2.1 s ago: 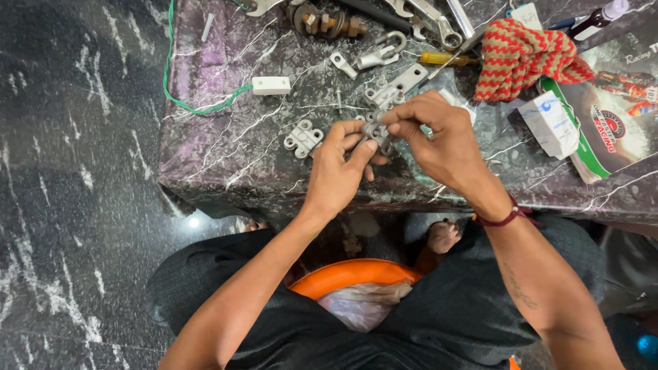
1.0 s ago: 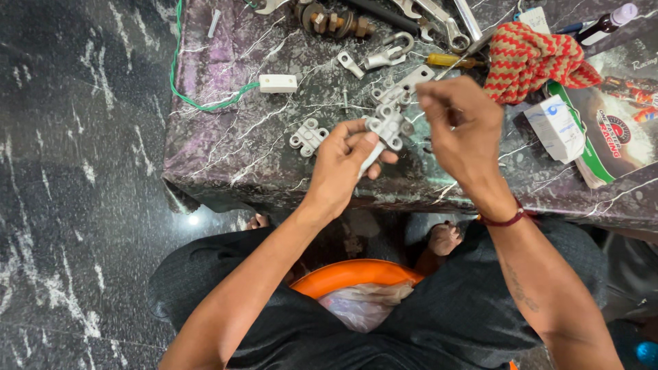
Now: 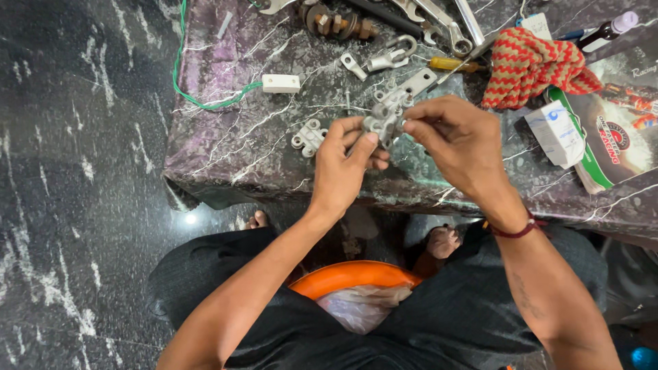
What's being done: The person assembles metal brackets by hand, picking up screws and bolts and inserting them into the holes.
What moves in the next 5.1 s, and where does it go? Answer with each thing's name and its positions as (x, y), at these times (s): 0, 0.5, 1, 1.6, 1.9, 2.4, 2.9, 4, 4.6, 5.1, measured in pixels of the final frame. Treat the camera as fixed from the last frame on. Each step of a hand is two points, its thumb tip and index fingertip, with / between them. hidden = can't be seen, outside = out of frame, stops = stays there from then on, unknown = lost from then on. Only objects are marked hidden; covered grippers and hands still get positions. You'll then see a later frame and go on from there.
silver metal clamp bracket: (381, 128) (372, 134) (372, 138) (378, 138) (379, 142) (369, 138) (369, 133) (380, 125) (371, 122) (371, 119)
small metal screw: (402, 124) (378, 132) (376, 133) hidden hidden hidden (379, 136) hidden (384, 130) (385, 129)
left hand: (370, 136)/(369, 124) (372, 140)/(369, 129) (377, 143)/(377, 135) (380, 146)/(378, 140) (383, 148)/(378, 140) (371, 144)/(366, 132) (372, 145)/(364, 131) (379, 143)/(371, 119) (369, 138)/(361, 117) (368, 135)/(361, 117)
right hand: (406, 124)/(408, 112) (391, 141)/(386, 129) (392, 143)/(384, 132) (389, 140)/(397, 134) (390, 129)/(408, 148) (381, 137)/(395, 143) (384, 136)/(398, 136) (384, 131)/(400, 141) (402, 139)/(393, 124) (413, 135)/(397, 114)

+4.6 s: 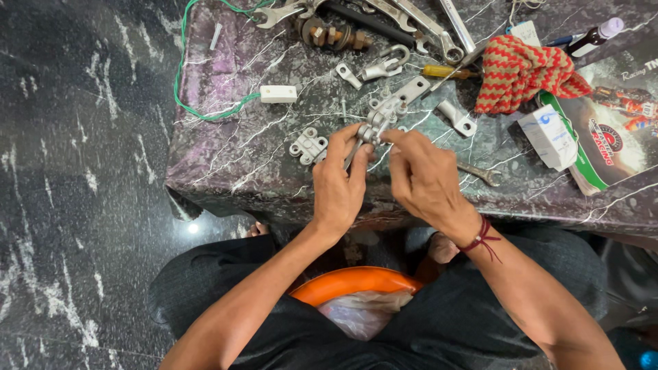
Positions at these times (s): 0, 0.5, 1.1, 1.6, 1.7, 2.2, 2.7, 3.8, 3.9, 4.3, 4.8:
silver metal clamp bracket: (368, 133) (368, 130) (371, 133) (378, 131) (376, 129) (380, 132) (380, 133) (381, 129) (381, 130) (381, 130) (364, 122)
left hand: (366, 149)/(358, 128) (365, 145)/(358, 128) (369, 149)/(360, 129) (372, 154)/(367, 125) (371, 153)/(364, 124) (371, 156)/(368, 126) (373, 155)/(367, 128) (373, 152)/(369, 123) (373, 150)/(369, 121) (372, 152)/(366, 123) (347, 129)/(351, 111)
right hand: (398, 149)/(389, 135) (408, 145)/(392, 126) (379, 144)/(386, 133) (384, 139)/(393, 142) (382, 149)/(394, 140) (383, 153)/(398, 140) (383, 151)/(394, 139) (384, 146)/(393, 137) (383, 146)/(392, 137) (391, 141)/(386, 155) (401, 129)/(403, 104)

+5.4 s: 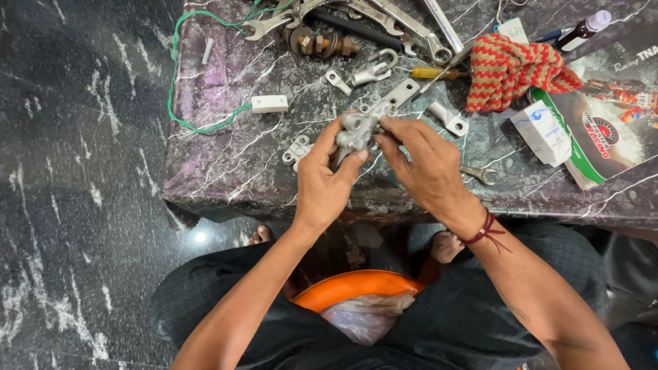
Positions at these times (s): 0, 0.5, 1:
silver metal clamp bracket: (355, 135) (368, 138) (365, 143)
left hand: (364, 152)/(352, 113) (359, 160)/(360, 114) (369, 169)/(354, 116)

